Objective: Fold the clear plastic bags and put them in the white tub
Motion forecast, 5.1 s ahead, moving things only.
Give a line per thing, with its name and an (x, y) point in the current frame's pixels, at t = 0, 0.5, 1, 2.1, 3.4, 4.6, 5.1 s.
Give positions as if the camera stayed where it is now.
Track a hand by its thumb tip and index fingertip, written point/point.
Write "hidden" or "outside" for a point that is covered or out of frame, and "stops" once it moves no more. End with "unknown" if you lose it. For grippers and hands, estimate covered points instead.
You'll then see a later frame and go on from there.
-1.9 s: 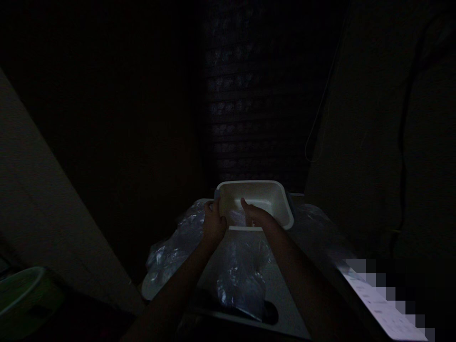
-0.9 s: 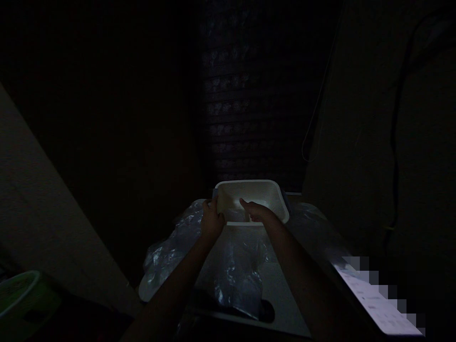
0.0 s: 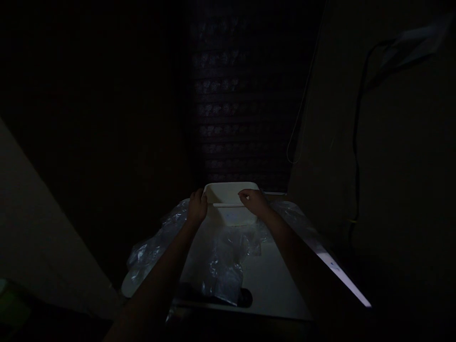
clear plastic bag: hidden hidden (284, 230) (271, 268) (272, 262) (283, 244) (281, 258)
left hand: (205, 196)/(204, 189) (224, 229)/(227, 226) (241, 232)/(245, 229) (261, 235)/(261, 238) (249, 226)/(247, 227) (256, 231)/(256, 231) (254, 246)/(256, 255)
right hand: (242, 197)/(237, 197) (310, 228)/(300, 222) (302, 234)/(295, 234) (280, 251)/(276, 229) (292, 234)/(289, 226) (322, 231)/(315, 232) (313, 275)/(303, 277)

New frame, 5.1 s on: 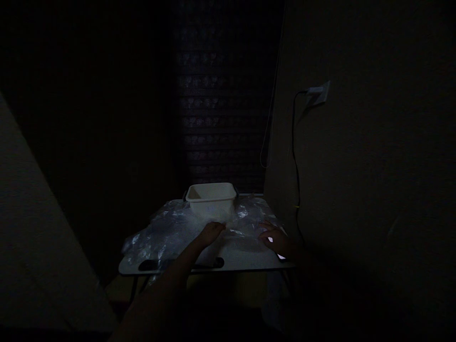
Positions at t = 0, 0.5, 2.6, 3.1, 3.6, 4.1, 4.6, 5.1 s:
clear plastic bag: (244, 232) (239, 244) (240, 243) (239, 243) (237, 245) (238, 244) (243, 245) (242, 247)
left hand: (225, 225)/(227, 231) (232, 248)/(234, 246) (260, 277)/(260, 267) (262, 277)/(261, 271) (264, 282)/(262, 278) (260, 271)/(256, 265) (248, 251)/(244, 239) (246, 249)/(243, 238)
right hand: (264, 241)/(258, 243) (259, 257)/(246, 247) (266, 227)/(264, 227) unknown

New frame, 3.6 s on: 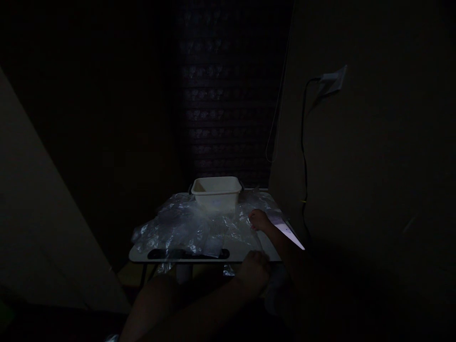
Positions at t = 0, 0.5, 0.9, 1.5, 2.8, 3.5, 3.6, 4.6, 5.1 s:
left hand: (269, 273)/(267, 270) (265, 263)/(261, 257) (253, 243)/(249, 232) (251, 242)/(248, 231) (252, 243)/(252, 232) (251, 245)/(252, 233) (251, 246)/(252, 232) (245, 237)/(244, 229) (219, 235)/(219, 243)
right hand: (250, 220)/(247, 220) (251, 220)/(250, 223) (256, 235)/(253, 228) (254, 243)/(253, 229) (262, 270)/(251, 244) (261, 262)/(247, 249) (261, 268)/(248, 256) (261, 250)/(253, 240) (261, 246)/(253, 240)

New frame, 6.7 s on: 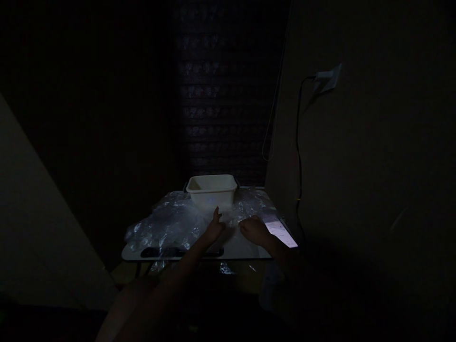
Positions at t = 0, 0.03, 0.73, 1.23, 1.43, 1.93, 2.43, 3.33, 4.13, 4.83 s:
left hand: (225, 225)/(216, 208) (226, 226)/(216, 208) (231, 243)/(232, 233) (234, 249)/(232, 235) stops
right hand: (241, 228)/(241, 232) (242, 227)/(243, 232) (250, 228)/(238, 214) (248, 230)/(238, 225) (249, 232)/(240, 229) (232, 240)/(228, 230) (234, 241)/(233, 227) stops

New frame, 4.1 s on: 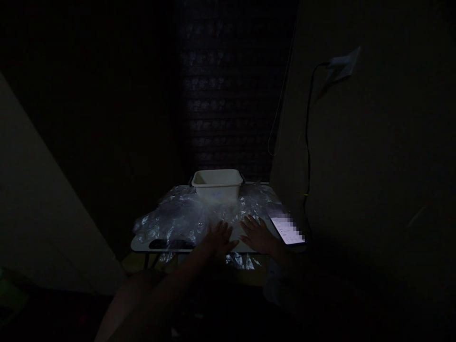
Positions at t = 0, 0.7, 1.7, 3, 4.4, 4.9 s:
left hand: (237, 244)/(232, 228) (236, 243)/(231, 226) (237, 244)/(234, 226) (234, 245)/(240, 244) (230, 233)/(234, 236) (229, 235)/(232, 231)
right hand: (241, 238)/(241, 223) (241, 236)/(240, 221) (244, 222)/(241, 214) unknown

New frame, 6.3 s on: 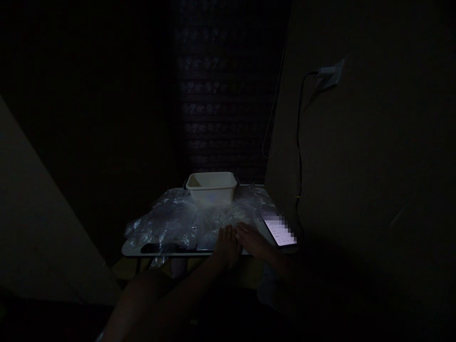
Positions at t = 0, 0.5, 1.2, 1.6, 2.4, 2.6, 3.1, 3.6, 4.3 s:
right hand: (239, 238)/(234, 230) (243, 238)/(246, 226) (243, 239)/(241, 228) (243, 236)/(243, 224) (253, 229)/(256, 222) (253, 227)/(257, 218) (252, 226)/(258, 216) (247, 233)/(243, 226) (259, 209)/(251, 213)

